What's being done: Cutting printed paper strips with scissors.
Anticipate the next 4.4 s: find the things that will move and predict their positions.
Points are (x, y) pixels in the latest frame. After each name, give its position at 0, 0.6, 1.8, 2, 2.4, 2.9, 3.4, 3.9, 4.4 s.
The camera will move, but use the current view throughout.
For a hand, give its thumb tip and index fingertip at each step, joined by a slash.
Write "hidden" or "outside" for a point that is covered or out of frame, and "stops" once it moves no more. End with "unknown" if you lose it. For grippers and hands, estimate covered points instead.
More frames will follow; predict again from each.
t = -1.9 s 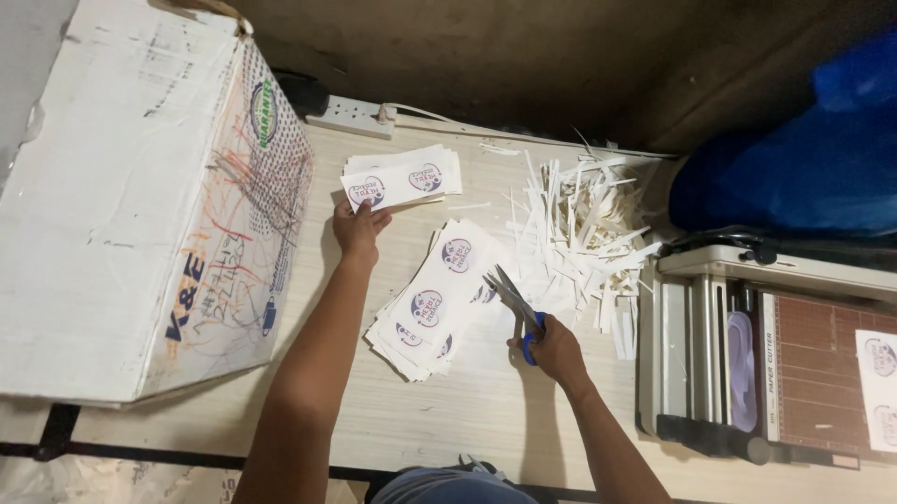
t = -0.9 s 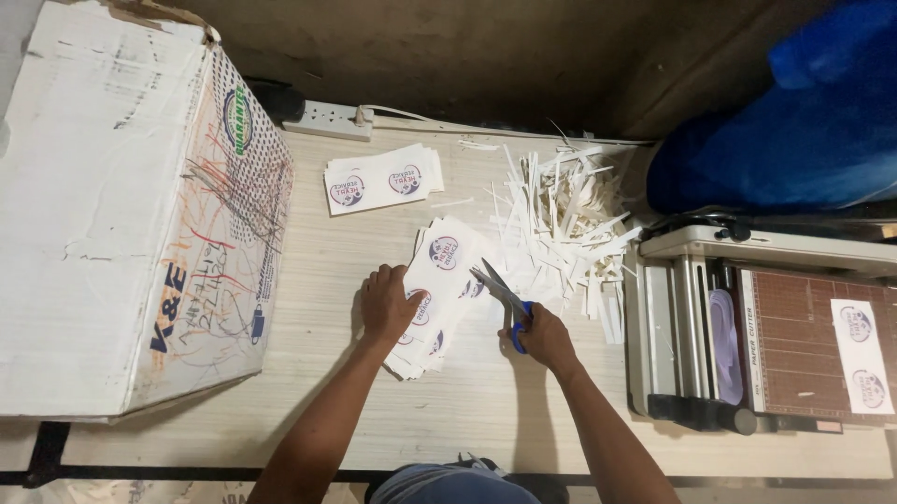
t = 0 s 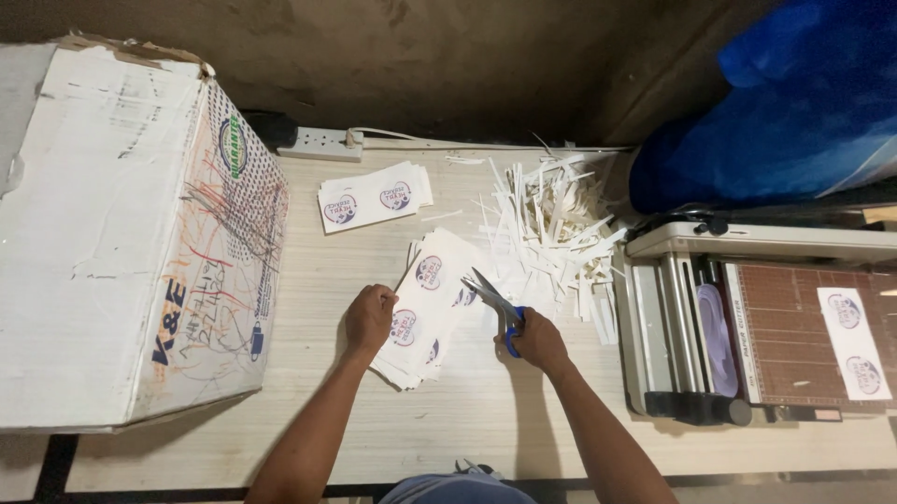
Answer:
blue-handled scissors: (502, 307) (505, 307) (504, 312) (503, 312) (521, 324) (532, 283) (490, 325) (493, 313) (503, 312)
paper strip with two logos: (418, 298) (421, 301) (403, 298) (412, 306) (427, 291) (436, 300) (414, 249) (418, 247) (428, 250)
left hand: (396, 297)/(392, 299) (400, 298)/(391, 295) (394, 306)/(390, 309) (400, 313)/(405, 324) (435, 313)/(421, 294) (488, 322)/(479, 305) (467, 259)/(464, 249) (475, 259)/(472, 249) (485, 268)/(481, 261)
right hand: (495, 340)/(524, 331) (497, 335)/(522, 326) (496, 340)/(523, 332) (495, 343)/(523, 332) (497, 338)/(496, 341) (504, 315)/(510, 308) (469, 355)/(474, 351) (471, 340)/(476, 345) (478, 336)/(486, 345)

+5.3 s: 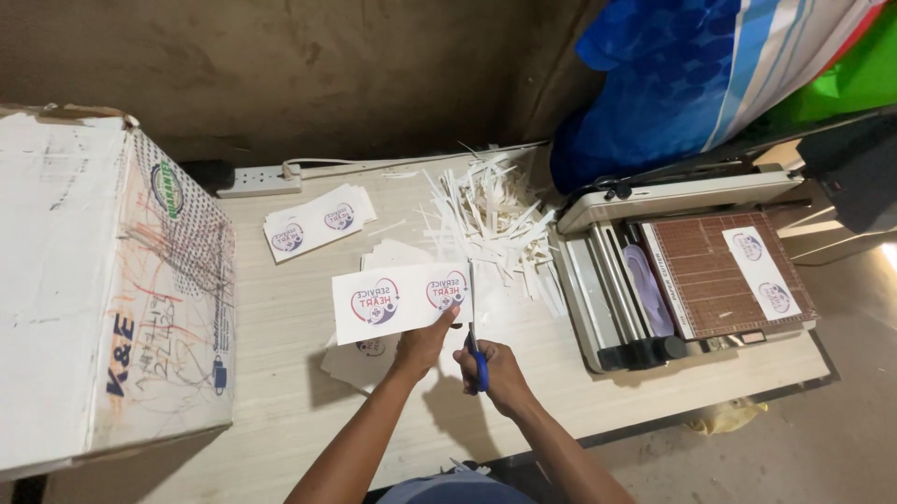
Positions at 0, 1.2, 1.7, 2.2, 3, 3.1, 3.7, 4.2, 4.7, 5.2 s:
blue-handled scissors: (472, 333) (487, 382) (476, 393) (482, 359) (505, 303) (504, 295) (508, 308) (504, 301) (511, 248) (508, 285)
paper strip with two logos: (408, 297) (413, 357) (405, 357) (411, 330) (425, 316) (427, 314) (438, 306) (429, 292) (448, 327) (420, 321)
left hand: (457, 310)/(454, 301) (466, 362)/(461, 352) (459, 371)/(457, 358) (462, 339)/(458, 336) (469, 325)/(462, 313) (472, 327)/(466, 318) (443, 311)/(425, 298) (439, 316)/(432, 304) (433, 346)/(436, 319) (468, 337)/(466, 323)
right hand: (454, 352)/(463, 365) (472, 405)/(482, 416) (460, 417)/(467, 428) (467, 379)/(475, 391) (480, 329)/(481, 336) (480, 320)/(484, 324) (483, 330)/(480, 333) (482, 322)/(481, 323) (487, 274)/(490, 267) (483, 304)/(484, 298)

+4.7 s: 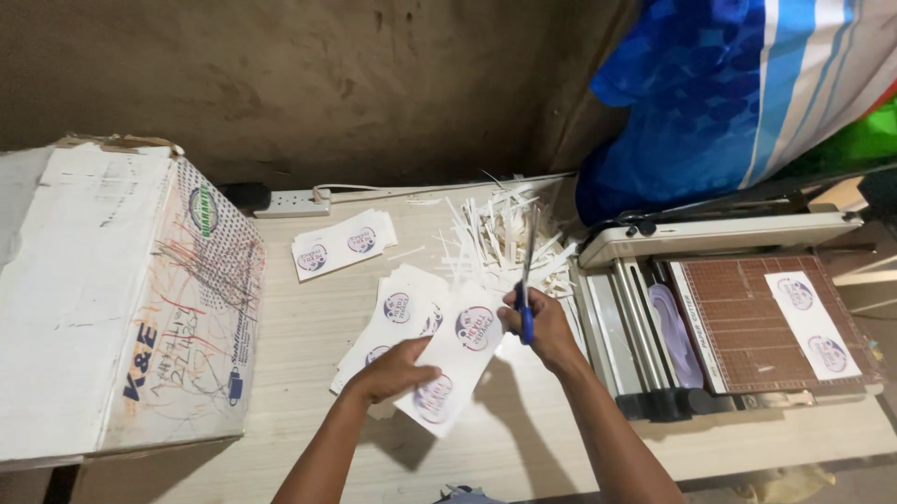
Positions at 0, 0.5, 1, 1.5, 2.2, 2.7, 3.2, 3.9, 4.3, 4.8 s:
blue-handled scissors: (524, 284) (522, 322) (478, 360) (466, 345) (473, 345) (483, 341) (517, 315) (483, 339) (468, 349) (468, 350)
paper strip with two logos: (455, 360) (429, 351) (385, 308) (392, 289) (403, 287) (419, 303) (428, 292) (416, 260) (418, 249) (422, 253)
left hand: (439, 379)/(447, 351) (475, 373)/(476, 358) (436, 307)/(436, 303) (446, 292)/(444, 286) (456, 288)/(454, 288) (470, 313)/(463, 304) (464, 321)/(457, 311) (436, 306)/(428, 298) (437, 292)/(432, 276) (438, 298)/(434, 281)
right hand: (498, 309)/(502, 302) (493, 340)/(497, 333) (459, 389)/(465, 383) (447, 373)/(454, 376) (454, 366)/(465, 376) (462, 360)/(472, 372) (492, 336)/(488, 335) (462, 362)/(468, 359) (451, 379)/(458, 381) (452, 375)/(459, 383)

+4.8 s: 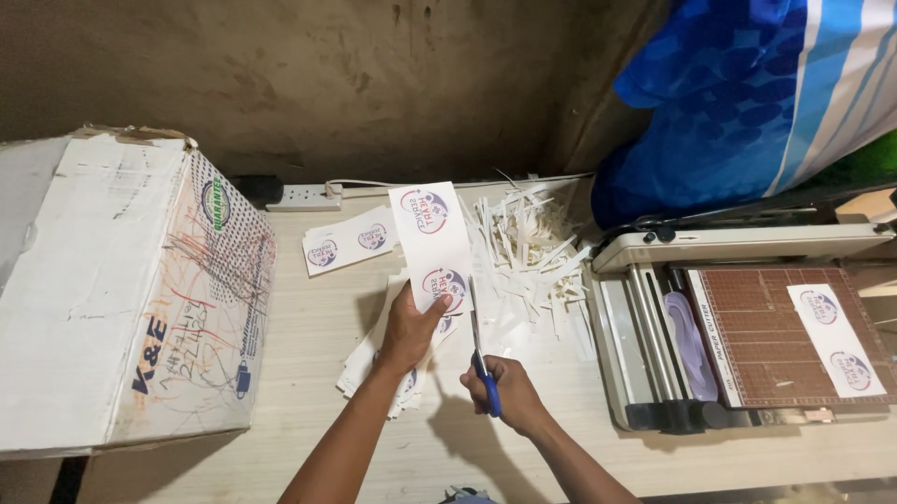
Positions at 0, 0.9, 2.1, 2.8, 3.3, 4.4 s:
blue-handled scissors: (478, 350) (480, 341) (493, 330) (512, 317) (552, 254) (515, 292)
paper strip with two logos: (435, 251) (446, 271) (461, 280) (482, 292) (488, 320) (465, 275)
left hand: (450, 296)/(446, 279) (458, 318)/(453, 299) (469, 329)/(466, 313) (484, 342)/(482, 322) (475, 365)/(472, 332) (478, 321)/(467, 299)
right hand: (462, 375)/(468, 384) (461, 363)/(468, 369) (468, 341)/(472, 353) (485, 323)/(485, 330) (517, 277)/(520, 278) (484, 313)/(489, 317)

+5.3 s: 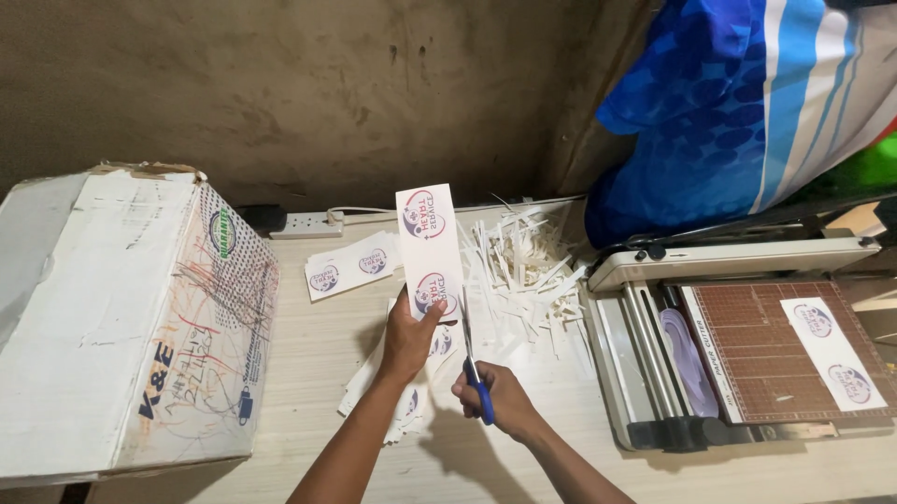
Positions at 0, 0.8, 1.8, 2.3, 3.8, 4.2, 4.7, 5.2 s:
blue-handled scissors: (471, 358) (477, 347) (488, 341) (497, 327) (517, 326) (508, 352) stops
paper strip with two logos: (429, 253) (444, 271) (458, 289) (468, 295) (436, 350) (344, 282) (337, 266) (337, 263)
left hand: (444, 302)/(438, 285) (458, 320)/(451, 305) (467, 336)/(462, 313) (473, 346)/(471, 330) (407, 339)/(408, 333) (328, 305)/(330, 304) (320, 288)/(309, 293) (401, 349)/(381, 328)
right hand: (452, 386)/(459, 390) (457, 370)/(466, 377) (463, 352)/(470, 364) (471, 337)/(473, 345) (497, 354)/(502, 358) (496, 375)/(501, 377) stops

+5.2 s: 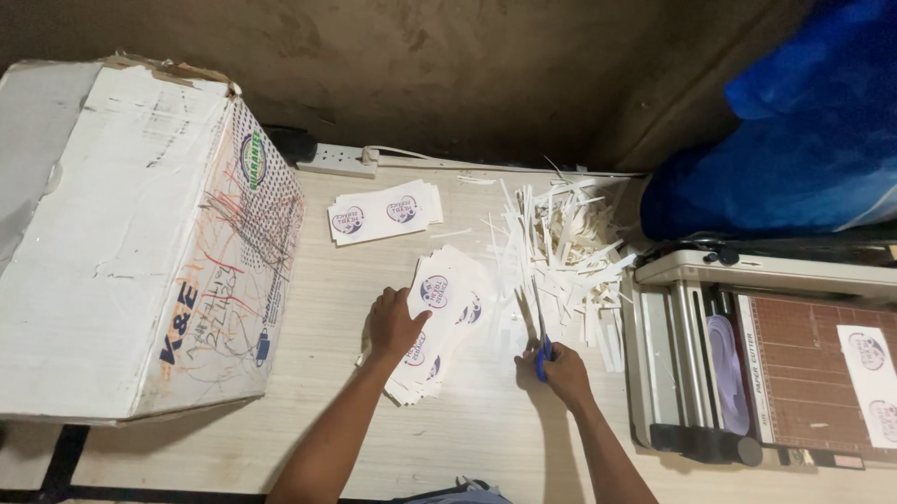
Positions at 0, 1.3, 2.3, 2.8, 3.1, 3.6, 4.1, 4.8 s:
blue-handled scissors: (542, 333) (546, 305) (498, 345) (504, 333) (510, 332) (538, 329) (551, 333) (590, 306)
paper strip with two logos: (425, 319) (463, 288) (435, 269) (446, 268) (454, 266) (486, 281) (501, 283) (516, 292)
left hand: (429, 315)/(410, 290) (449, 301)/(451, 303) (482, 277)/(475, 261) (492, 277)/(486, 266) (499, 278)/(491, 267) (529, 297)/(523, 280) (542, 302)/(537, 285) (543, 325)/(537, 297)
right hand: (529, 352)/(533, 356) (516, 322)/(515, 320) (475, 380)/(481, 368) (483, 359)/(489, 365) (488, 356)/(495, 366) (512, 346)/(518, 355) (525, 346)/(534, 363) (560, 327)/(553, 329)

